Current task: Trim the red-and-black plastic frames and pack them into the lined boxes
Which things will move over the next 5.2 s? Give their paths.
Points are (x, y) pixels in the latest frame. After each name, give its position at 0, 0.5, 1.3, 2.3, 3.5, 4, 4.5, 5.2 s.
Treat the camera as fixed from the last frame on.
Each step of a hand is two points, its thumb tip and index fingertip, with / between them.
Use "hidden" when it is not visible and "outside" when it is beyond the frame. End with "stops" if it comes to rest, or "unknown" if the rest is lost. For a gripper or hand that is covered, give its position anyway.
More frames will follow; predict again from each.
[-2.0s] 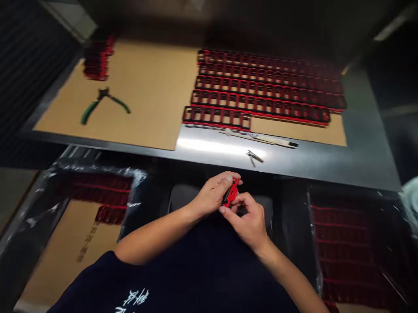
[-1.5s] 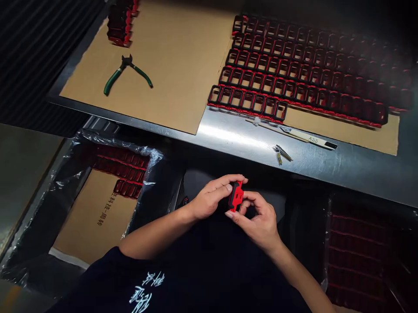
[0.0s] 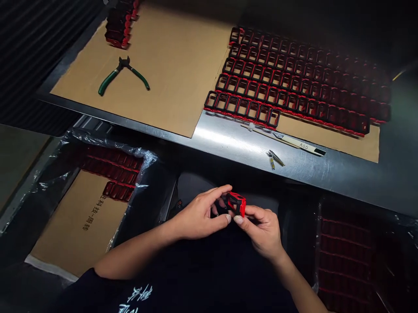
red-and-black plastic frame: (235, 205) (234, 205) (236, 206) (238, 212) (238, 212) (233, 206) (229, 206) (237, 217)
metal nail clipper: (274, 159) (274, 159) (274, 159) (274, 159) (274, 159) (274, 159) (279, 160) (251, 228)
left hand: (228, 215)/(232, 187) (231, 217)/(237, 185) (234, 215)/(240, 181) (235, 223)/(239, 184) (231, 229)/(234, 181) (232, 225)/(238, 194) (226, 219)/(235, 187) (235, 233)/(245, 199)
right hand: (233, 218)/(229, 214) (228, 220)/(225, 214) (249, 207)/(242, 203) (247, 206)/(242, 210) (240, 222)/(238, 213) (231, 214)/(223, 215) (278, 167)/(285, 163) (248, 237)/(243, 236)

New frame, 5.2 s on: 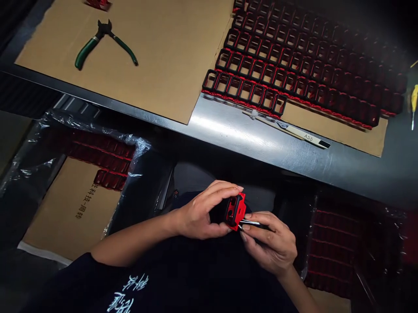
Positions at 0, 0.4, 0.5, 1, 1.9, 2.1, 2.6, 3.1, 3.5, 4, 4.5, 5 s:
red-and-black plastic frame: (235, 210) (234, 211) (234, 211) (234, 213) (225, 208) (214, 199) (220, 205) (220, 216) (220, 220) (221, 222) (220, 224) (220, 226)
metal nail clipper: (250, 223) (248, 224) (248, 223) (246, 228) (250, 201) (280, 145) (281, 141) stops
left hand: (233, 226)/(245, 192) (232, 227)/(244, 193) (233, 229)/(244, 194) (232, 238)/(244, 198) (227, 230)/(230, 189) (220, 225)/(213, 183) (225, 224)/(219, 183) (223, 228)/(224, 204) (223, 228)/(226, 208) (223, 231)/(226, 213) (222, 229)/(226, 215) (223, 233)/(226, 217)
right hand: (245, 230)/(241, 230) (242, 230)/(237, 230) (242, 230)/(236, 230) (241, 236)/(235, 234) (256, 206)/(253, 204) (276, 155)/(284, 145) (227, 213)/(218, 202) (222, 210)/(213, 217) (226, 215)/(219, 227) (223, 215)/(227, 231) (225, 217)/(231, 233) (228, 220)/(234, 235)

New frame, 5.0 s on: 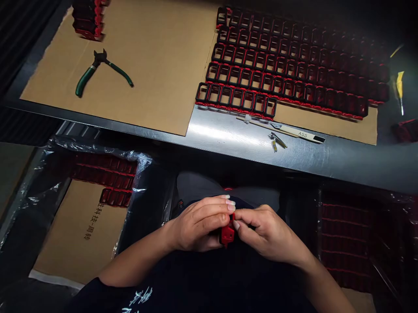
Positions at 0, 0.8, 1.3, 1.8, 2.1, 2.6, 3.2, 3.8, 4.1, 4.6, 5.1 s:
red-and-black plastic frame: (227, 231) (228, 234) (228, 233) (229, 234) (229, 232) (222, 218) (222, 215) (223, 213) (224, 213) (226, 214) (226, 210)
left hand: (231, 238)/(232, 222) (229, 239)/(230, 223) (230, 240)/(230, 223) (231, 242)/(232, 224) (231, 242)/(232, 223) (229, 245)/(220, 195) (230, 241)/(225, 195) (231, 235)/(225, 193) (232, 233)/(222, 186) (233, 229)/(224, 183) (237, 228)/(232, 188)
right hand: (234, 225)/(242, 239) (231, 225)/(247, 239) (232, 225)/(246, 239) (233, 225)/(248, 239) (235, 229)/(233, 240) (244, 203)/(235, 204) (228, 231)/(221, 218) (237, 209)/(227, 212) (241, 216)/(228, 205) (233, 222)/(226, 213) (234, 216)/(230, 203)

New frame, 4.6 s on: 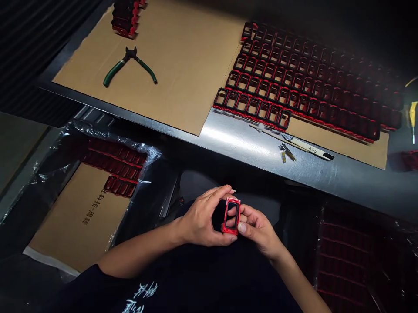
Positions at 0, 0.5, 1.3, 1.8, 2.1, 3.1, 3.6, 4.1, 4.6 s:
red-and-black plastic frame: (231, 217) (232, 213) (68, 180) (88, 183) (99, 185) hidden (103, 187) stops
black smartphone: hidden hidden hidden hidden hidden hidden (176, 211) (175, 229) (177, 228)
left hand: (234, 233)/(232, 186) (239, 233)/(239, 192) (92, 177)/(87, 172) unknown
right hand: (237, 226)/(229, 216) (238, 220)/(234, 207) (232, 198)/(233, 189) (235, 196)/(235, 193) (232, 198)/(232, 194) (238, 196)/(238, 193) stops

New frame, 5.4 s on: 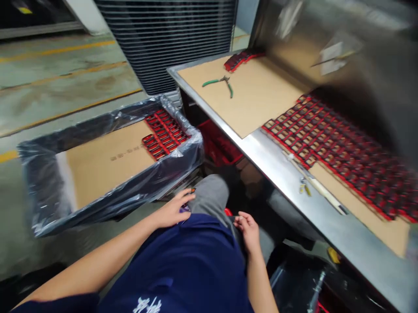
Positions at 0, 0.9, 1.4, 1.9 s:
left hand: (188, 214)/(192, 197) (231, 99)/(232, 107) unknown
right hand: (239, 215)/(239, 214) outside outside outside

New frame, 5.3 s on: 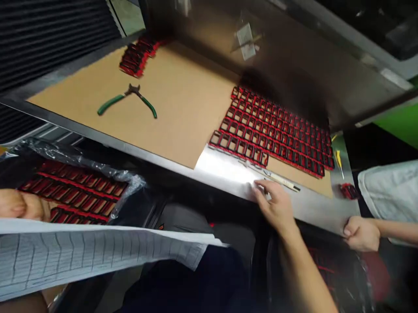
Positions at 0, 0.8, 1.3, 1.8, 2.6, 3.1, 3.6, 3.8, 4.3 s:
metal nail clipper: hidden hidden (309, 205) (303, 199) stops
white-handled trimming knife: (282, 180) (292, 190) (321, 202) (310, 196) stops
thin wooden swab stick: (255, 170) (255, 174) (290, 191) (286, 191) stops
printed paper form: hidden (163, 226) (165, 184) (134, 153) (157, 156) (153, 159) (159, 156) (161, 155) (159, 151)
dark pen: hidden hidden (113, 146) (107, 98) (99, 41) (124, 32) (142, 26) (142, 12) (152, 6)
right hand: (255, 188)/(250, 185) (271, 186)/(270, 184) (301, 201)/(301, 196) (162, 157)/(162, 143) (154, 151)/(156, 136) (151, 151)/(154, 135) (149, 149)/(154, 133) stops

